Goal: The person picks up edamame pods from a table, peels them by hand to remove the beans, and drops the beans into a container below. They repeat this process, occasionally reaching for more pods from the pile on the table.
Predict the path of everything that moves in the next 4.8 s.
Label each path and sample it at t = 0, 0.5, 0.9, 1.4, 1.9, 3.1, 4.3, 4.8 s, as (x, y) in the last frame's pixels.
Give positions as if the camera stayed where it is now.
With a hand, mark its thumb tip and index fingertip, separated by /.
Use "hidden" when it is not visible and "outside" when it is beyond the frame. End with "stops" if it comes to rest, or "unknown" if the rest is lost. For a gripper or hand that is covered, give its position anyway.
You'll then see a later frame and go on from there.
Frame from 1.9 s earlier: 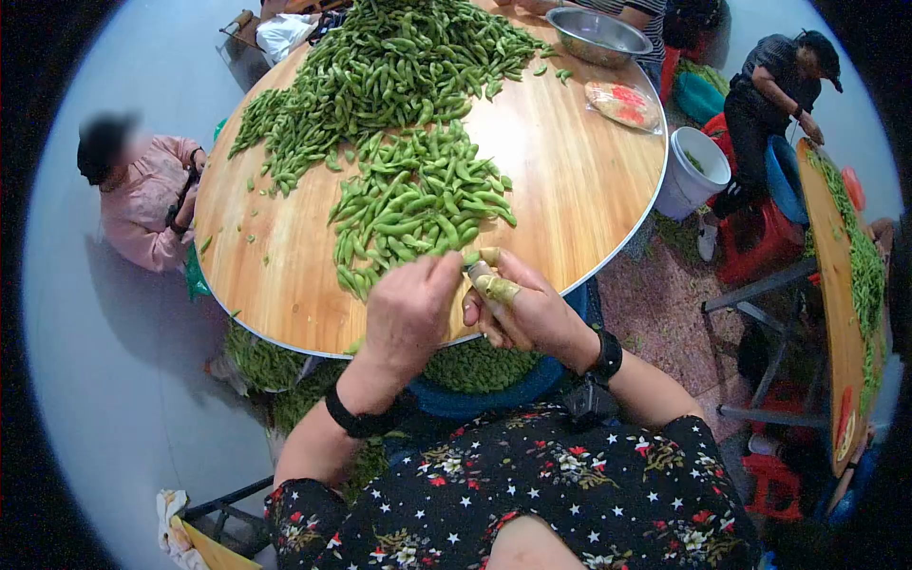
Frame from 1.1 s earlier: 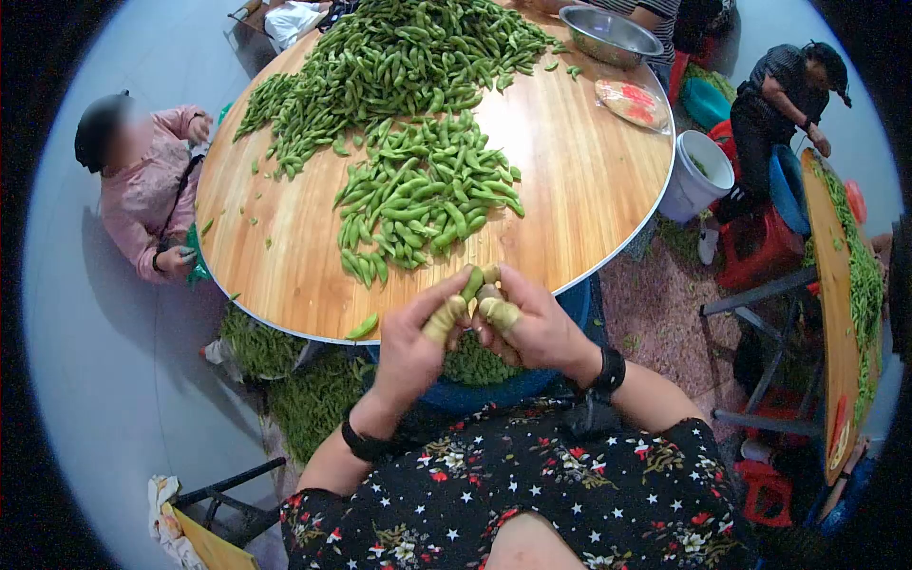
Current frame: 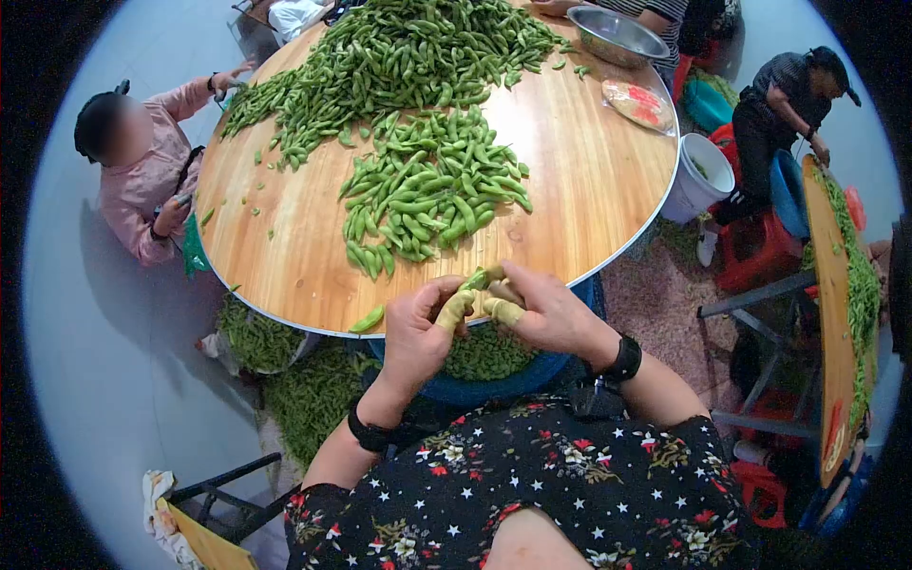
small wooden-handled knife: (504, 295) (501, 279) (507, 271) (512, 280) (517, 290) (499, 306) (514, 280) (509, 282)
green edamame pod: (475, 282) (473, 290) (474, 288) (356, 374) hidden hidden hidden hidden
green edamame pod: hidden hidden hidden hidden hidden (470, 261) (485, 285) (483, 283)
left hand: (468, 298)/(469, 284) (473, 309)/(474, 298) (476, 305)/(475, 299) (358, 386)/(345, 370) (451, 238)/(453, 222) (454, 271)/(464, 250) (473, 314)/(476, 291) (473, 295)/(477, 303)
right hand: (491, 299)/(495, 288) (482, 286)/(495, 280) (483, 279)/(480, 281) (491, 345)/(478, 336) (509, 287)/(488, 280) (482, 276)/(467, 270) (487, 295)/(491, 276) (483, 290)/(481, 274)

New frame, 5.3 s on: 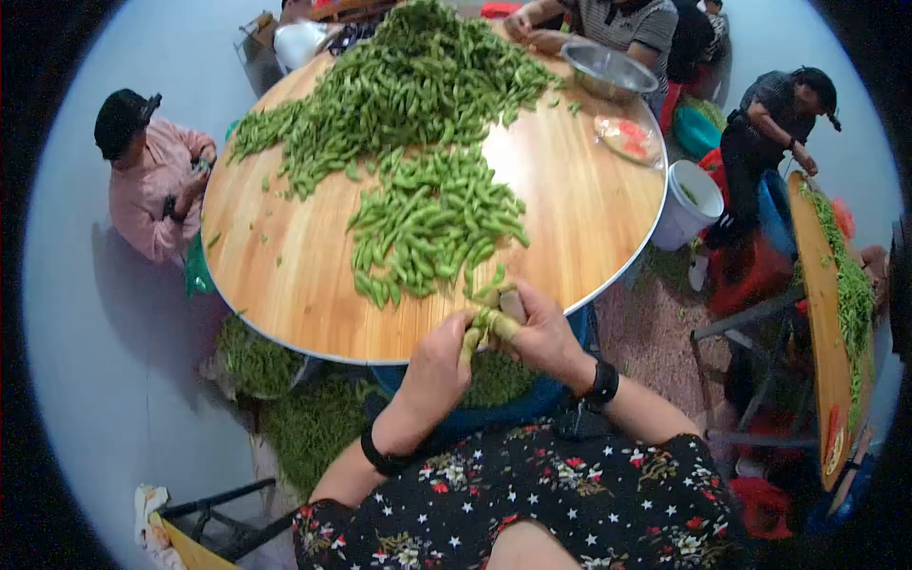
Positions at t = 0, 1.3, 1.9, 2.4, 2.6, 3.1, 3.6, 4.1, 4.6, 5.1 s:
small wooden-handled knife: (512, 306) hidden (496, 308) (499, 328) (516, 348) (520, 350) (508, 343) (514, 316) (496, 322) (502, 323)
green edamame pod: hidden hidden (479, 274) (478, 304) (480, 308) (481, 323) (481, 314) (493, 323) (486, 334) hidden
left hand: (472, 333)/(474, 316) (433, 220)/(434, 217) (460, 293)/(472, 266) (461, 317)/(473, 292) (467, 324)/(479, 302) (462, 334)/(475, 322) (466, 320)/(475, 319) (477, 335)/(482, 320) (478, 353)/(487, 330) (400, 232)/(400, 218)
right hand: (489, 316)/(488, 306) (486, 373)/(475, 363) (492, 301)/(472, 282) (489, 321)/(474, 317) (495, 317)/(478, 317) (499, 326)/(482, 326) (492, 330)/(482, 323) (503, 328)/(507, 309) (499, 335)/(499, 322) (495, 362)/(491, 352)

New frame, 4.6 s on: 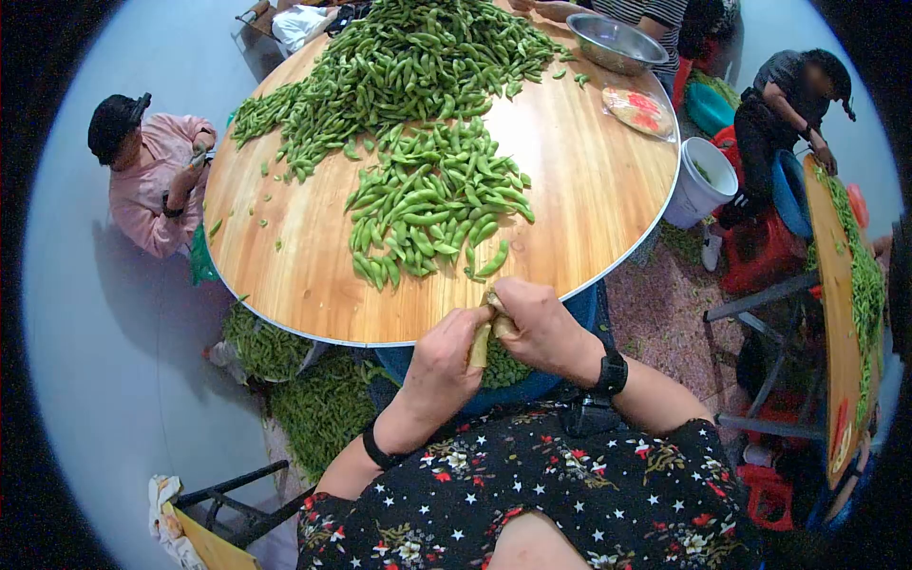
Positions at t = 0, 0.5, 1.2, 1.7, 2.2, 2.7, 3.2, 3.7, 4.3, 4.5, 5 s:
small wooden-handled knife: (497, 304) (504, 305) (514, 308) (512, 313) (509, 318) (520, 322) (503, 320) (516, 299) (522, 306) stops
green edamame pod: hidden hidden (486, 257) (479, 262) (491, 284) (488, 281) (481, 287) (492, 310) (477, 316) (473, 299) (485, 318)
left hand: (478, 338)/(487, 313) (396, 211)/(397, 197) (469, 281)/(472, 262) (466, 291)/(472, 251) (475, 317)/(481, 270) (476, 302)/(478, 267) (465, 295)/(472, 286) (472, 332)/(482, 300) (493, 323)/(462, 285) (493, 312)/(484, 294) (480, 341)/(479, 324)
right hand: (501, 317)/(500, 304) (497, 346)/(493, 336) (501, 265)/(483, 269) (496, 279)/(479, 268) (495, 307)/(478, 289) (497, 286)/(480, 287) (489, 302)/(485, 303) (496, 315)/(499, 285) (509, 329)/(513, 317) (504, 322)/(499, 319) (497, 326)/(497, 317)

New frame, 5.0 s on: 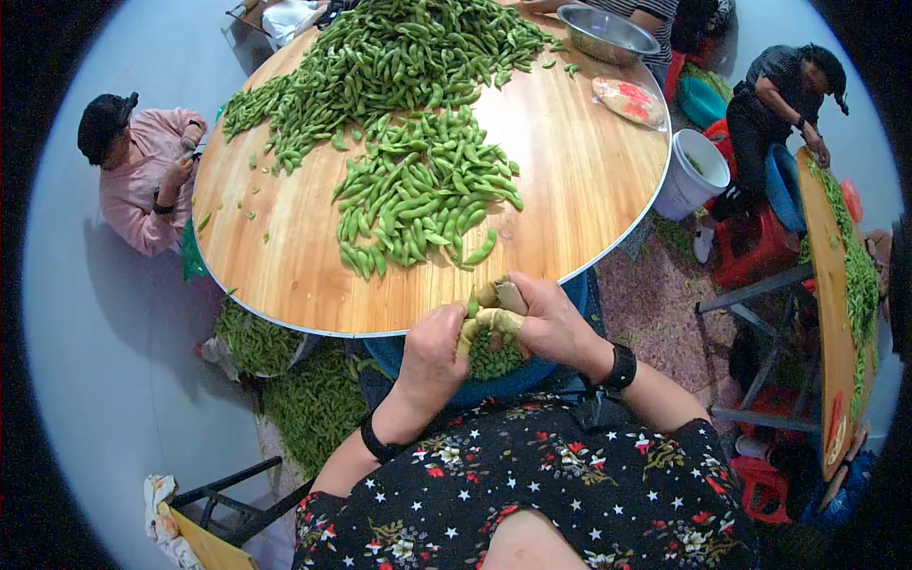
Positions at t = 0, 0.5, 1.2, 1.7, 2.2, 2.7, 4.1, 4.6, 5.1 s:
small wooden-handled knife: (510, 299) (511, 309) (498, 336) (503, 312) (508, 287) (502, 308) (519, 328) (514, 305) (509, 317)
green edamame pod: (473, 306) (482, 324) (428, 380) hidden hidden hidden hidden hidden hidden
green edamame pod: hidden hidden hidden hidden (461, 239) (468, 273) (487, 291) (487, 299) (482, 324)
left hand: (468, 329)/(467, 312) (482, 335)/(476, 332) (415, 399)/(414, 374) (409, 152)/(402, 151) (448, 232)/(463, 215) (458, 295)/(465, 264) (476, 316)/(474, 281) (472, 312)/(477, 299) (479, 338)/(479, 322)
right hand: (485, 314)/(485, 305) (487, 300)/(492, 320) (493, 346)/(482, 337) (481, 322)/(471, 304) (499, 270)/(475, 264) (493, 289)/(474, 286) (499, 292)/(487, 297) (496, 313)/(507, 301) (493, 337)/(503, 321)

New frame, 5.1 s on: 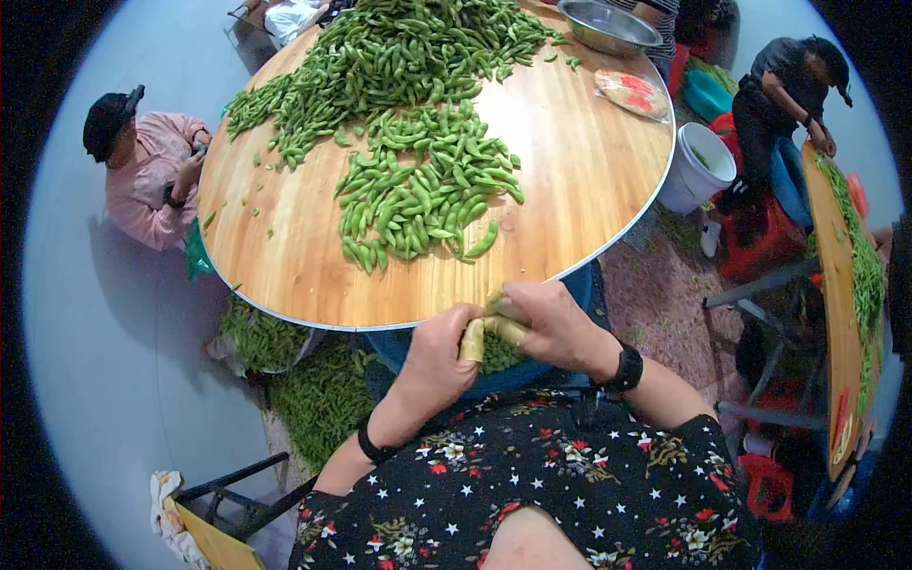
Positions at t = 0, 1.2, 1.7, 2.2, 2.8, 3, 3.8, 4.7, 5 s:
small wooden-handled knife: (509, 309) (502, 294) (502, 256) (490, 273) (487, 283) (493, 286) (520, 330) (512, 315) (502, 324)
green edamame pod: hidden hidden hidden hidden (462, 250) (466, 256) (488, 297) (475, 286) (475, 278)
left hand: (479, 331)/(479, 314) (410, 247)/(397, 229) (383, 249)/(393, 230) (392, 260)/(399, 242) (459, 280)/(456, 253) (459, 282)/(461, 241) (471, 316)/(482, 277) (460, 314)/(464, 302) (472, 313)/(464, 278)
right hand: (492, 329)/(503, 313) (492, 301)/(489, 277) (492, 249)/(477, 238) (480, 266)/(463, 260) (477, 267)/(461, 256) (483, 272)/(470, 270) (492, 291)/(467, 292) (494, 314)/(476, 294) (487, 310)/(477, 302)

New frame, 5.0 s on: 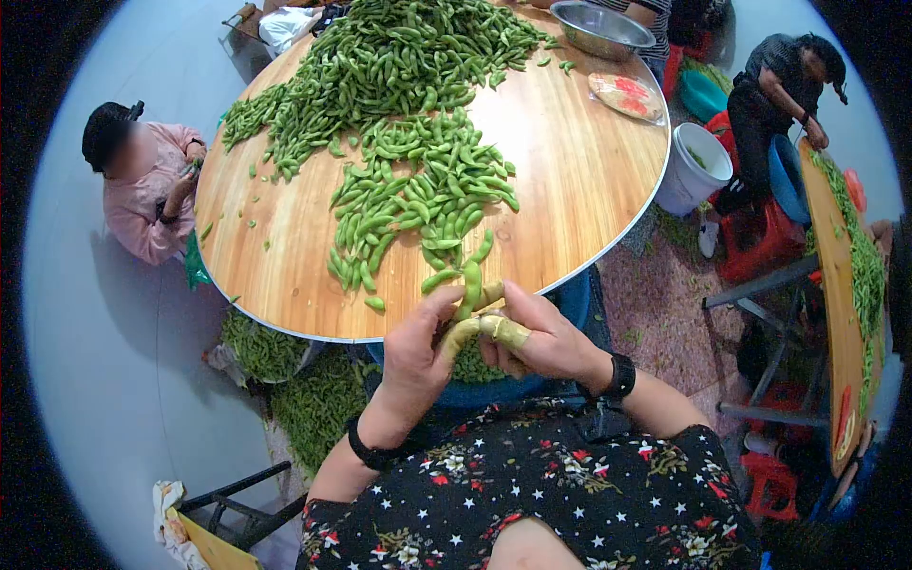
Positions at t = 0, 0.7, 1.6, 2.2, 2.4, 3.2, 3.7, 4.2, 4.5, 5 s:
small wooden-handled knife: (499, 335) (499, 323) (515, 326) (510, 305) (511, 308) (507, 314) (526, 314) (526, 312) (518, 314) (521, 327)
green edamame pod: (470, 289) (474, 283) (479, 283) (484, 292) (488, 296) (488, 318) (465, 314) (481, 320) (483, 325) hidden
left hand: (468, 324)/(460, 290) (453, 320)/(463, 274) (461, 310)/(475, 278) (480, 331)/(482, 313) (483, 330)/(481, 321) (489, 326)/(476, 315) (468, 320)/(466, 307) (472, 331)/(476, 311) (471, 333)/(473, 320) (373, 362)/(369, 340)
right hand: (483, 321)/(474, 313) (487, 311)/(470, 296) (488, 293)/(467, 291) (480, 309)/(475, 301) (486, 312)/(480, 302) (490, 318)/(492, 299) (496, 317)/(491, 306) (488, 326)/(503, 304) (486, 327)/(484, 317) (499, 314)/(489, 318)

